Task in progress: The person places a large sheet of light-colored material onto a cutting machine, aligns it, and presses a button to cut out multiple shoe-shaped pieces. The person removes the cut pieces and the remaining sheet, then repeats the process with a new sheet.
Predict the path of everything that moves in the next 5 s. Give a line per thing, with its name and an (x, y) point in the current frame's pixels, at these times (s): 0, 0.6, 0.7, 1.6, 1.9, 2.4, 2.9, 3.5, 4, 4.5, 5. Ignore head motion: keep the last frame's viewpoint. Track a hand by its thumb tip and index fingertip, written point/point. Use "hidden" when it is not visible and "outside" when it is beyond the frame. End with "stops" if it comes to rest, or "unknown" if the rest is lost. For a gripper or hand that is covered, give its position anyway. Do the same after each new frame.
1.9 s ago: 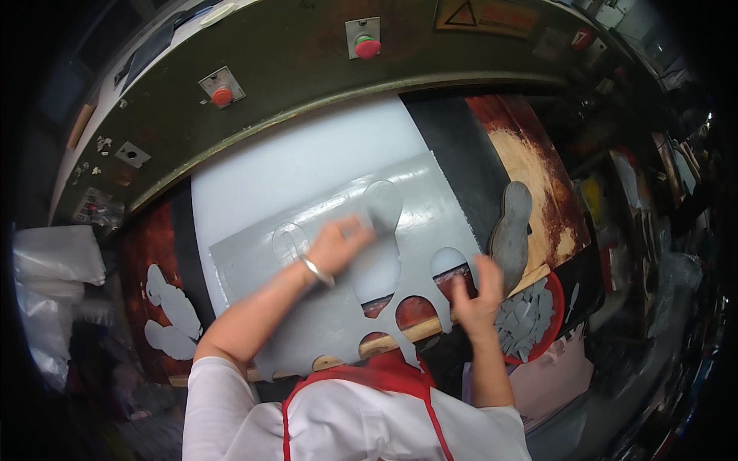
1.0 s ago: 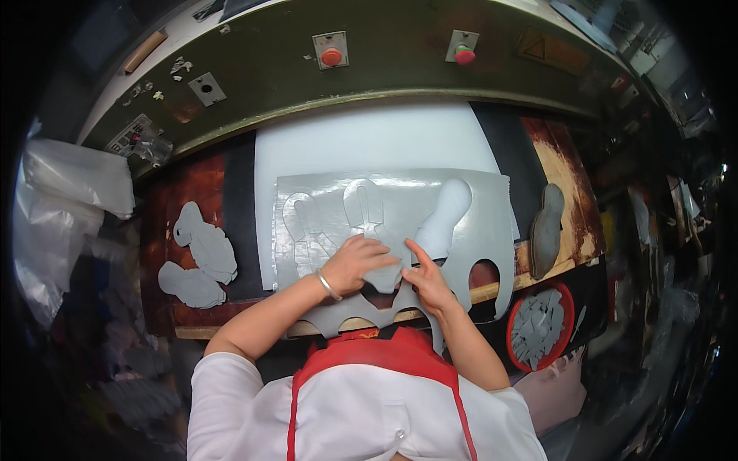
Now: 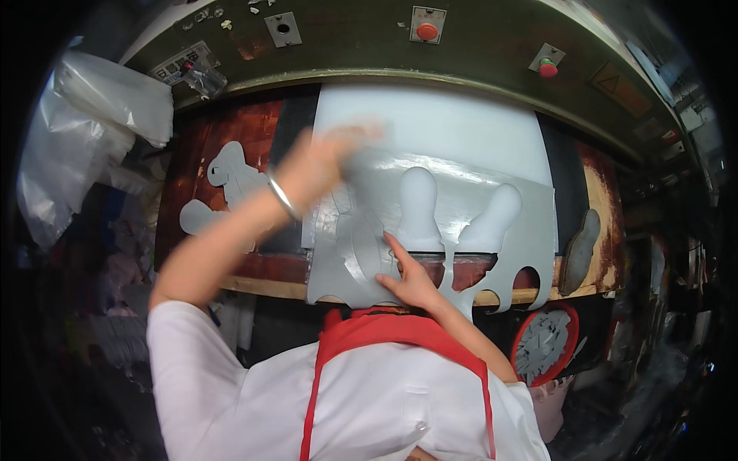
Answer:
large grey sheet: (444, 230) (447, 226) (448, 231) (430, 230) (456, 268) (462, 397) outside (225, 431) (225, 431) (225, 431) hidden
bunch of grey shoe-shaped cutouts: (360, 173) (317, 162) (257, 129) (208, 231) stops
left hand: (346, 158)/(381, 135) (309, 166)/(310, 165) (235, 124)/(238, 116) (348, 268)/(329, 252) (343, 270)/(342, 258) (466, 324)/(466, 313) outside outside (429, 457)/(428, 454) outside/(436, 460) outside
right hand: (380, 278)/(389, 232) (410, 252)/(415, 226) (429, 257)/(429, 233) (551, 257)/(562, 252) (559, 309)/(561, 308) outside outside (273, 420)/(269, 415) outside/(299, 459) outside outside

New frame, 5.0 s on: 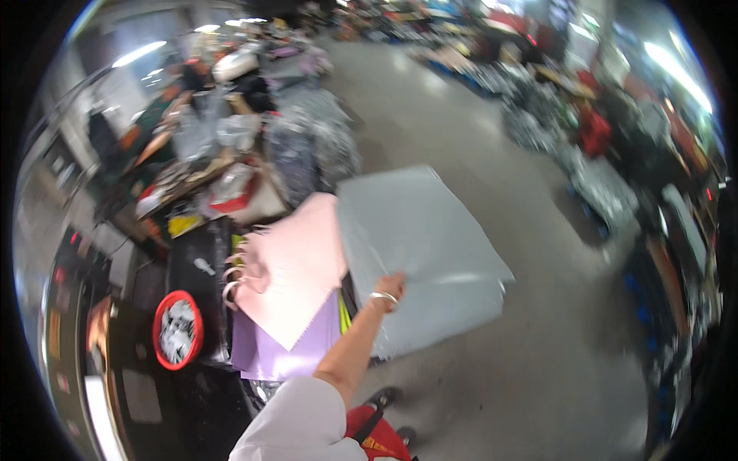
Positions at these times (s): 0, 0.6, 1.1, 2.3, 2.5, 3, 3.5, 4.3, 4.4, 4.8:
sole-shaped cutting die: (99, 354) (99, 354) (99, 354) (99, 354) (99, 354) (99, 354) (99, 354) (110, 351) (107, 349) (95, 407)
large grey sheet: (421, 254) (378, 382) outside (113, 418) (120, 421) (129, 431) (118, 429) (124, 424) (123, 429) (120, 430)
left hand: (404, 276)/(401, 294) (401, 460)/outside outside outside outside outside outside (123, 443)/(118, 443) (117, 445)/(113, 445) outside
right hand: outside outside/(411, 453) outside (144, 383)/(154, 379) (148, 395)/(157, 395) (131, 385)/(138, 380) (100, 391)/(92, 379) (122, 363)/(112, 345) (117, 359)/(109, 342) (101, 414)/(95, 397)

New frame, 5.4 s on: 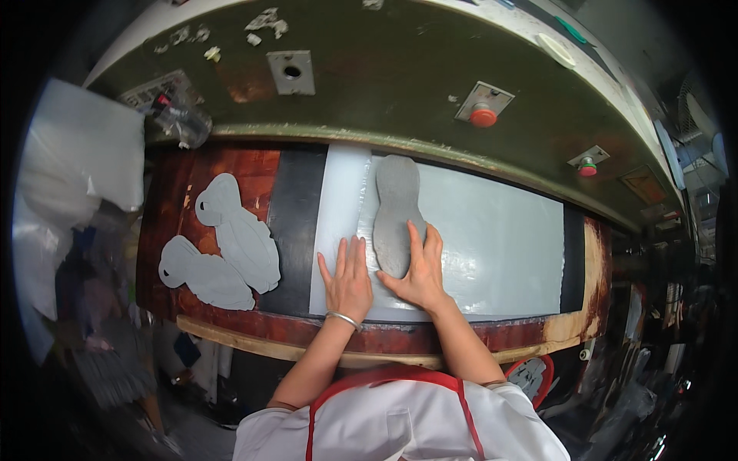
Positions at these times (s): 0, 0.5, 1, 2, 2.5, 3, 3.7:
sole-shaped cutting die: (398, 216) (407, 210) (416, 209) (433, 207) (455, 201) (459, 179) (463, 151)
sliding wooden press table with white board: (421, 248) (420, 266) (450, 253) (483, 242) (490, 226) (492, 191) (481, 177)
left hand: (363, 271)/(359, 241) (366, 276)/(363, 266) (366, 252)/(364, 257) (378, 278)/(380, 249) (360, 249)/(363, 226) (375, 173)/(365, 173) (381, 202)/(379, 206)
right hand: (387, 270)/(417, 222) (561, 160)/(595, 170) (610, 229)/(618, 190) (447, 264)/(464, 206) (455, 240)/(488, 191) (549, 132)/(584, 148) (499, 224)/(499, 222)

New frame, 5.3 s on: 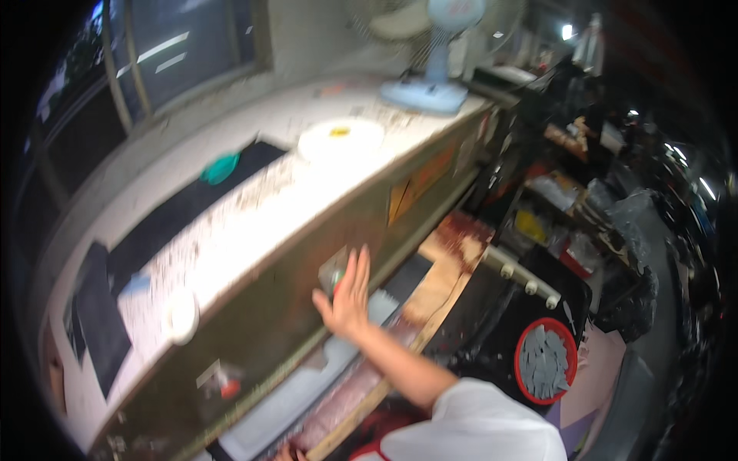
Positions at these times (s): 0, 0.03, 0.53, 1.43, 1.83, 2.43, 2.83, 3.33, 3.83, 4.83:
sole-shaped cutting die: hidden hidden hidden (327, 381) (360, 384) (369, 360) (378, 325) (378, 325) (378, 325) (644, 252)
large grey sheet: (311, 380) (311, 380) (311, 380) (311, 380) (311, 380) (311, 380) (311, 380) (311, 380) (311, 380) (384, 383)
sliding wooden press table with white board: (329, 386) (323, 382) (337, 355) (350, 409) (350, 409) (350, 421) (355, 391) (363, 353) (362, 389) (453, 404)
left hand: (288, 454)/(277, 445) (289, 449)/(280, 442) (271, 435)/(269, 431) outside outside outside/(277, 460) (320, 449)/(309, 441) (293, 431)/(287, 425) (336, 460)/(334, 454) (378, 432)/(362, 417)
right hand: (315, 294)/(357, 254) (314, 295)/(358, 255) (340, 379)/(342, 361) (350, 415)/(342, 381) (390, 418)/(389, 378) (386, 381)/(388, 333) (361, 281)/(400, 235) (368, 368)/(367, 345) (406, 385)/(409, 375) (604, 310)/(633, 281)

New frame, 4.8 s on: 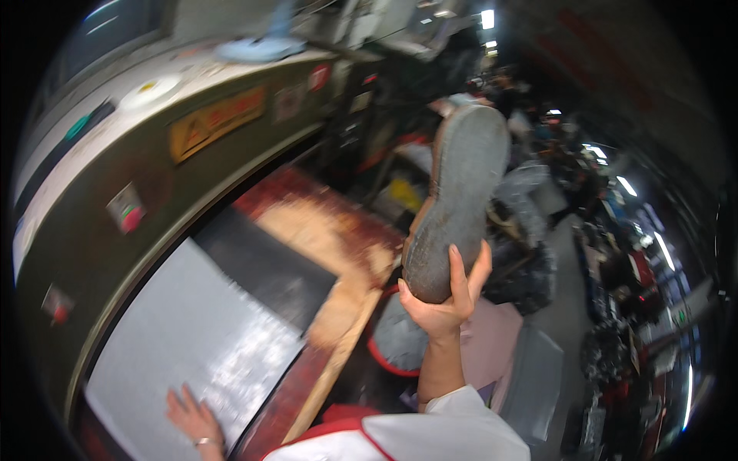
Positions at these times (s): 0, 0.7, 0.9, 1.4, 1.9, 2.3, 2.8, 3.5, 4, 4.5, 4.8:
sole-shaped cutting die: (457, 205) (679, 365) (673, 351) (310, 270) (307, 288) stops
large grey sheet: (190, 352) (191, 354) (192, 365) (198, 371) (192, 374) (194, 362) (200, 373) (200, 358) (197, 366) (203, 382) (201, 389)
bunch of grey shoe-shaped cutouts: hidden hidden hidden hidden hidden (241, 376) (95, 316) (175, 404) (202, 396) hidden (213, 429)
left hand: (200, 405)/(181, 386) (200, 404)/(181, 385) (212, 415)/(191, 397) (217, 420)/(196, 402) (266, 403)/(235, 372) (267, 410)/(258, 371) (78, 320)/(83, 308) (153, 387)/(155, 370) (187, 399)/(188, 389) unknown
right hand: (410, 287)/(450, 249) (633, 316)/(671, 361) (591, 323)/(652, 352) (319, 316)/(330, 269) (306, 360)/(306, 349) (283, 387)/(272, 381) (287, 376)/(276, 378) (243, 412)/(237, 409) (240, 408)/(229, 409) (264, 415)/(257, 409) (273, 432)/(258, 427)

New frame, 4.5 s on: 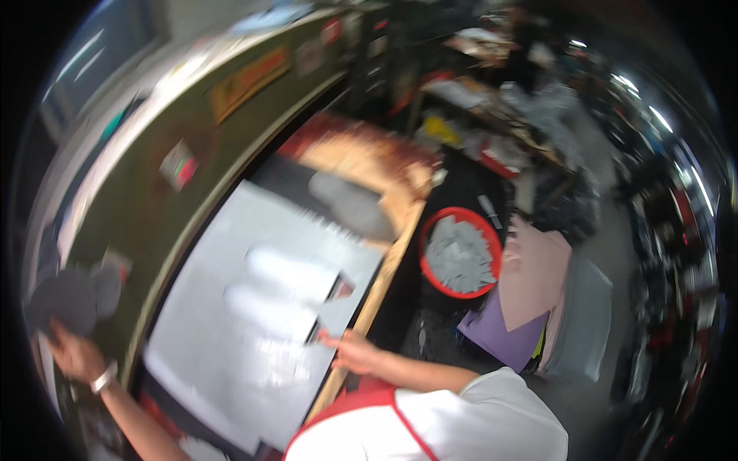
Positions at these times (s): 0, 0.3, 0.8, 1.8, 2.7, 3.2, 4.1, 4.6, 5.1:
sole-shaped cutting die: (352, 207) (352, 207) (352, 207) (352, 207) (352, 207) (370, 196) (308, 250) (216, 360) (203, 343)
large grey sheet: (263, 313) (268, 317) (273, 315) (269, 303) (267, 295) (262, 339) (261, 322) (262, 305) (262, 305)
bunch of grey shoe-shaped cutouts: (72, 300) (274, 355) (204, 328) (188, 383) outside stops
sliding wooden press table with white board: (263, 317) (263, 317) (263, 317) (263, 317) (263, 317) (263, 317) (263, 317) (263, 317) (218, 332)
left hand: (60, 323)/(54, 317) (262, 372)/(266, 351) (196, 343)/(192, 336) (190, 399)/(180, 391) outside (299, 443)/(292, 439) (248, 396)/(233, 397) (248, 400)/(230, 401) (231, 405)/(226, 406)
right hand: (322, 339)/(316, 335) (330, 352)/(317, 352) (320, 353)/(307, 356) (306, 391)/(297, 388) (365, 340)/(363, 343) (395, 229)/(396, 201) (337, 280)/(319, 234) (253, 388)/(217, 363) (221, 160)/(249, 124)

